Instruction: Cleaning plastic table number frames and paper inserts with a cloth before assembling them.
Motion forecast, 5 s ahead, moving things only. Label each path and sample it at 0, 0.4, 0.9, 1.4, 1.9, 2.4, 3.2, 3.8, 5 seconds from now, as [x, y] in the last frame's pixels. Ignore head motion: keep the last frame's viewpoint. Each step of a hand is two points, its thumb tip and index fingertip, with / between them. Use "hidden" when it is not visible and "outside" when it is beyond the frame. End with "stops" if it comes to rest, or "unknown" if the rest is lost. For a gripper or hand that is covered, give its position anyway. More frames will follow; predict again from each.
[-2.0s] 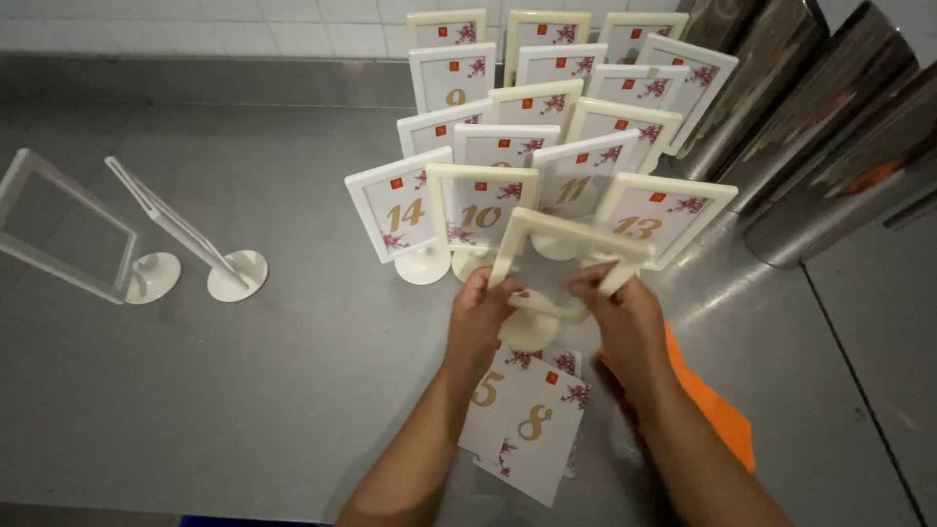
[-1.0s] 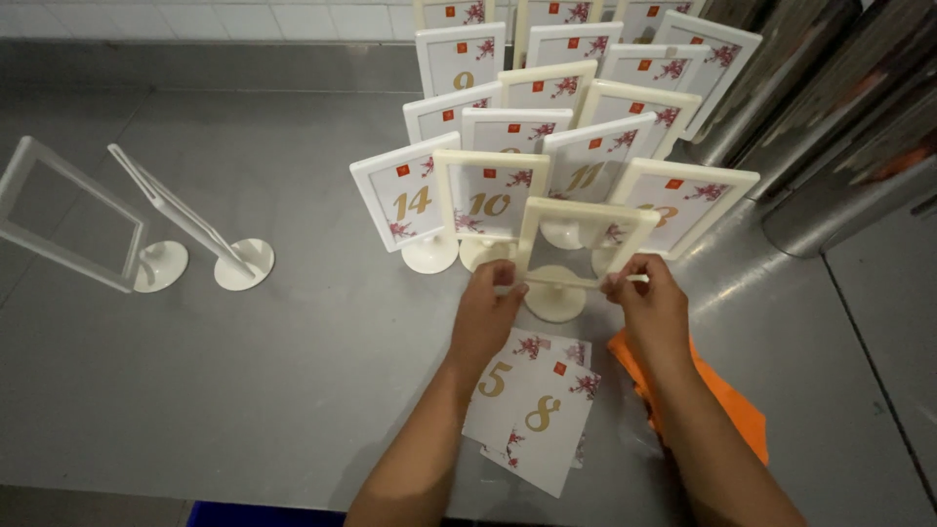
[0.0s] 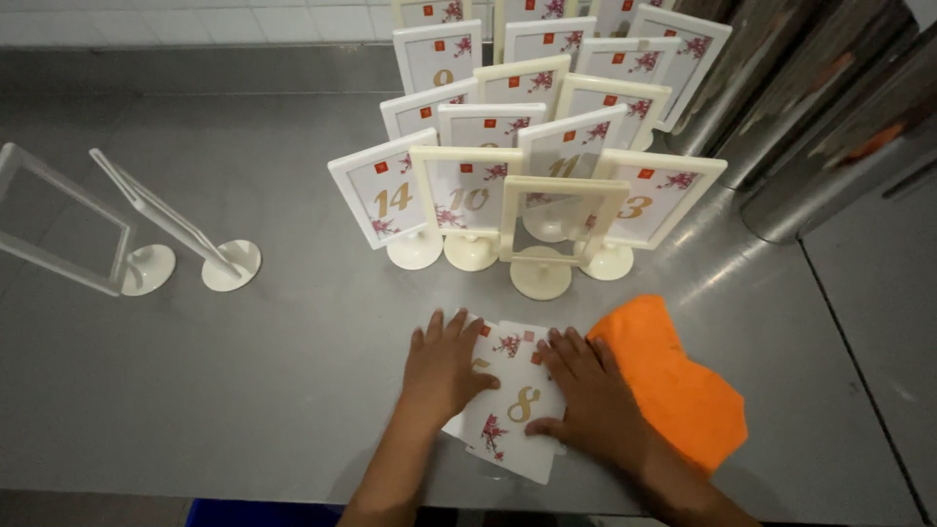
number 8 paper card: [518, 410] [527, 396] [528, 391] [559, 355] [524, 322] [536, 328] [536, 337] [519, 318] [542, 340]
number 15 paper card: [471, 375] [456, 367] [428, 347] stops
orange cloth: [674, 384] [674, 384] [674, 384] [674, 384] [674, 369] [550, 325] [563, 305] [554, 353] [560, 314]
left hand: [494, 387]/[477, 321] [476, 371]/[452, 312] [508, 346]/[487, 301] [517, 311]/[550, 313] [506, 320]/[521, 300] [485, 308]/[544, 304] [499, 300]/[548, 291] [473, 291]/[522, 276] [509, 308]/[559, 309]
right hand: [529, 430]/[540, 343] [540, 410]/[546, 343] [529, 431]/[544, 344] [552, 397]/[578, 319] [630, 375]/[628, 322] [531, 354]/[515, 320] [549, 339]/[547, 299] [525, 381]/[504, 351] [546, 346]/[540, 325]

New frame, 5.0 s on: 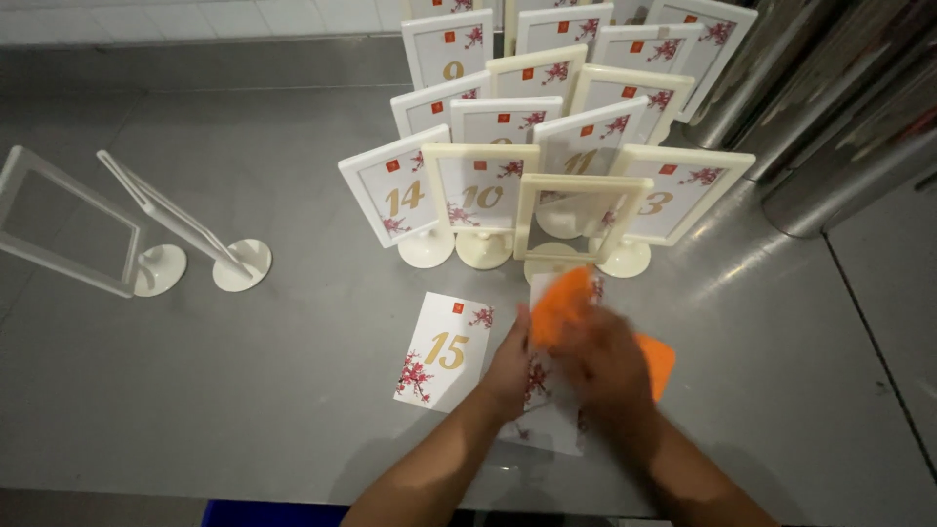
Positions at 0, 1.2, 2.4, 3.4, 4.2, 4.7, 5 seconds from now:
number 8 paper card: [556, 340] [540, 318] [562, 329] [565, 328] [543, 327] [547, 338] [549, 336]
orange cloth: [578, 318] [567, 318] [552, 344] [685, 366] [673, 355] [562, 307] [551, 314]
left hand: [522, 307]/[573, 307] [499, 298]/[556, 289] [509, 302]/[571, 313] [540, 310]/[525, 280] [487, 292]/[564, 283] [515, 299]/[566, 305] [507, 299]/[559, 292]
right hand: [562, 348]/[555, 327] [568, 360]/[554, 325] [554, 373]/[537, 345] [582, 371]/[592, 347] [636, 367]/[636, 319] [562, 368]/[559, 309] [555, 362]/[542, 321]

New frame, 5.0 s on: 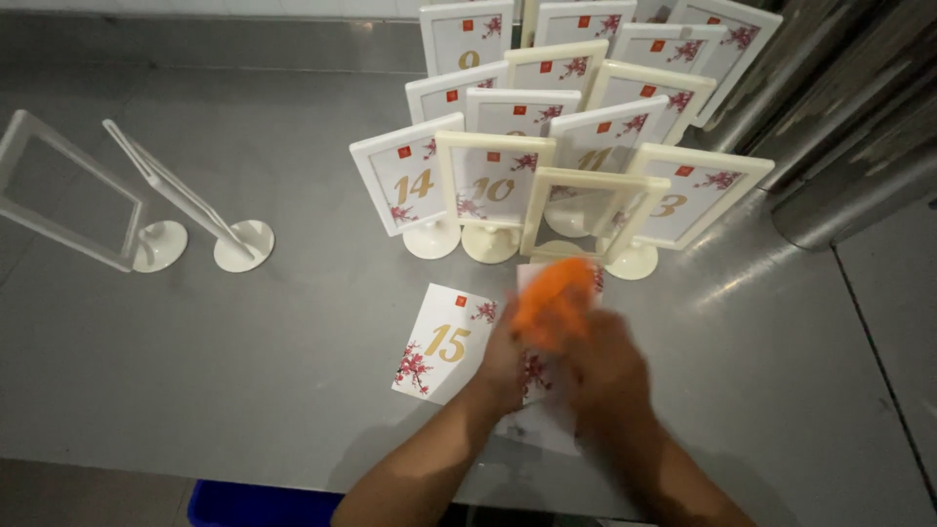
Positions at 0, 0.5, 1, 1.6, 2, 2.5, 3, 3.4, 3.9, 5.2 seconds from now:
cream plastic sign frame on a round base: [589, 214] [589, 214] [589, 214] [589, 214] [589, 214] [589, 214] [589, 214] [589, 214] [589, 214] [567, 219]
number 8 paper card: [553, 334] [554, 332] [541, 325] [530, 306] [512, 300] [521, 302] [555, 334] [538, 322] [552, 329] [604, 359]
orange cloth: [561, 310] [582, 305] [567, 313] [537, 369] [543, 365] [535, 366] [573, 313] [562, 318] [649, 355] [693, 395]
left hand: [514, 294]/[566, 290] [517, 295]/[565, 294] [501, 287]/[555, 278] [477, 285]/[539, 275] [455, 280]/[508, 268] [471, 280]/[525, 266] [523, 300]/[565, 311] [511, 287]/[545, 290] [533, 314]/[548, 317] [514, 249]/[507, 221]
right hand: [559, 360]/[549, 318] [578, 352]/[568, 311] [573, 362]/[553, 324] [553, 405]/[526, 376] [567, 397]/[532, 371] [557, 401]/[530, 372] [570, 360]/[554, 328] [575, 372]/[550, 335] [613, 360]/[623, 312] [607, 282]/[624, 224]

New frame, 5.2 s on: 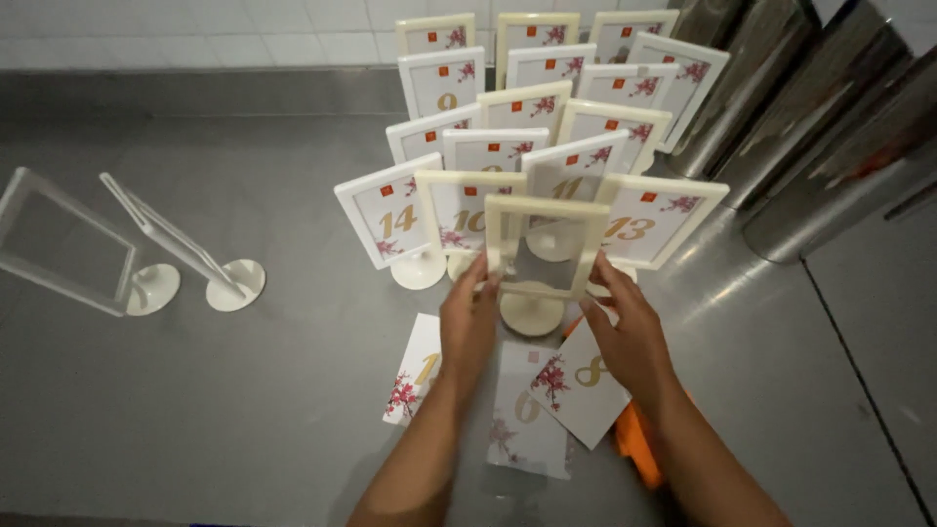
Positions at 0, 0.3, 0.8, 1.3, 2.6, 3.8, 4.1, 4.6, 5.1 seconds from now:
cream plastic sign frame on a round base: [543, 246] [542, 259] [572, 297] [572, 301] [522, 288] [553, 337] stops
number 8 paper card: [589, 378] [589, 378] [589, 378] [589, 378] [664, 292] [660, 277] [646, 282] stops
left hand: [496, 277]/[489, 250] [486, 279]/[483, 269] [518, 301]/[513, 295] [528, 316]/[520, 294] [483, 294]/[480, 284] [506, 334]/[512, 317] stops
right hand: [585, 304]/[598, 249] [578, 316]/[588, 267] [589, 320]/[589, 313] [604, 309]/[602, 302] [726, 283]/[731, 263] [724, 280]/[737, 255] [709, 281]/[721, 256] [703, 281]/[715, 255] [694, 283]/[712, 261]

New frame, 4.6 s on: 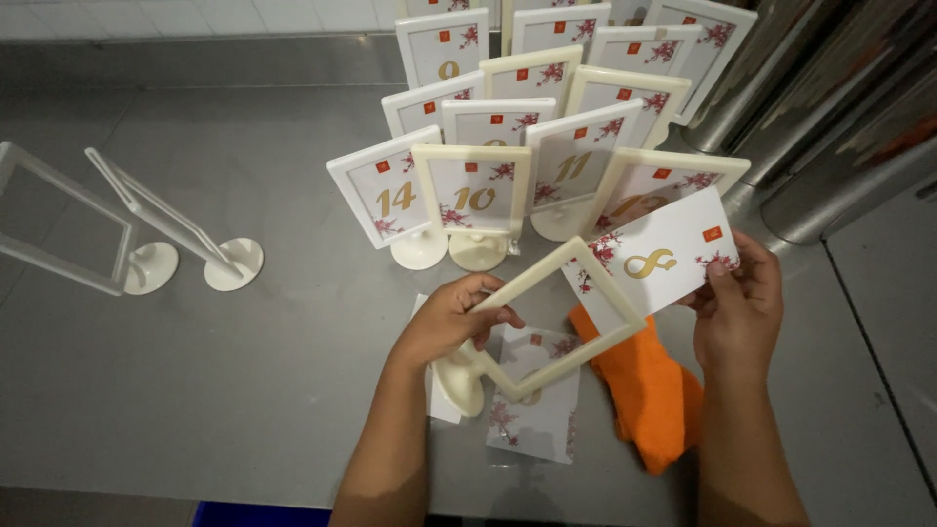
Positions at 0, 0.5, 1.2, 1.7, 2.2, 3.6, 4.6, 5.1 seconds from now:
cream plastic sign frame on a round base: [552, 316] [555, 319] [565, 318] [574, 287] [549, 260] [561, 234] stops
number 8 paper card: [649, 262] [647, 266] [614, 287] [592, 268] [550, 246] [558, 238] stops
left hand: [507, 310]/[512, 298] [507, 314]/[512, 300] [515, 314]/[519, 302] [515, 297]/[513, 282] [509, 272]/[504, 252] [506, 279]/[498, 245] [531, 401]/[524, 325] [538, 382]/[532, 304]
right hand: [715, 262]/[729, 235] [705, 265]/[726, 241] [690, 277]/[698, 257] [597, 314]/[609, 276] [577, 258]/[580, 241] [594, 262]/[593, 258] [553, 428]/[552, 336] [559, 406]/[564, 323]

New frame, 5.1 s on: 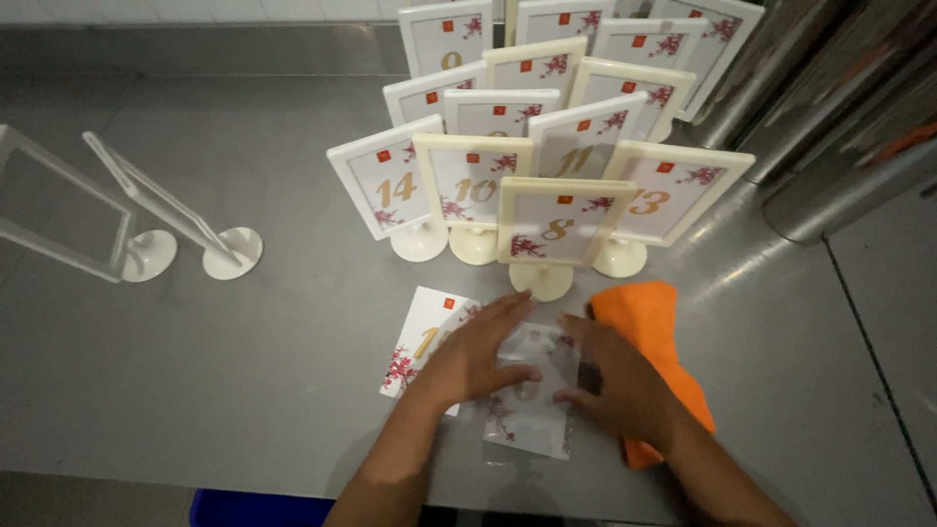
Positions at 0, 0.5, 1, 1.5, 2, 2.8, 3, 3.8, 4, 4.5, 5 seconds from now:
orange cloth: [653, 356] [653, 356] [651, 371] [555, 347] [582, 329] [596, 310] [565, 337] [578, 332] [544, 376] [548, 367] [572, 346]
clear plastic sheet: [533, 375] [541, 358] [528, 329] [544, 331] [556, 360] [559, 342] [540, 350] [532, 338] [524, 324] [538, 327] [555, 360]
left hand: [535, 378]/[531, 299] [512, 320]/[580, 306] [484, 285]/[549, 257] [516, 311]/[558, 278] [528, 310]/[595, 296] [527, 301]/[591, 298] [512, 304]/[582, 298] [495, 288]/[559, 271] [474, 287]/[535, 257] [492, 290]/[555, 268] [532, 313]/[598, 309]
right hand: [557, 403]/[563, 320] [558, 402]/[560, 323] [628, 354]/[642, 300] [549, 397]/[535, 356] [568, 367]/[572, 325] [590, 357]/[597, 316] [565, 380]/[559, 345] [585, 366]/[574, 333] [556, 418]/[528, 384] [552, 403]/[533, 375] [561, 398]/[558, 352]

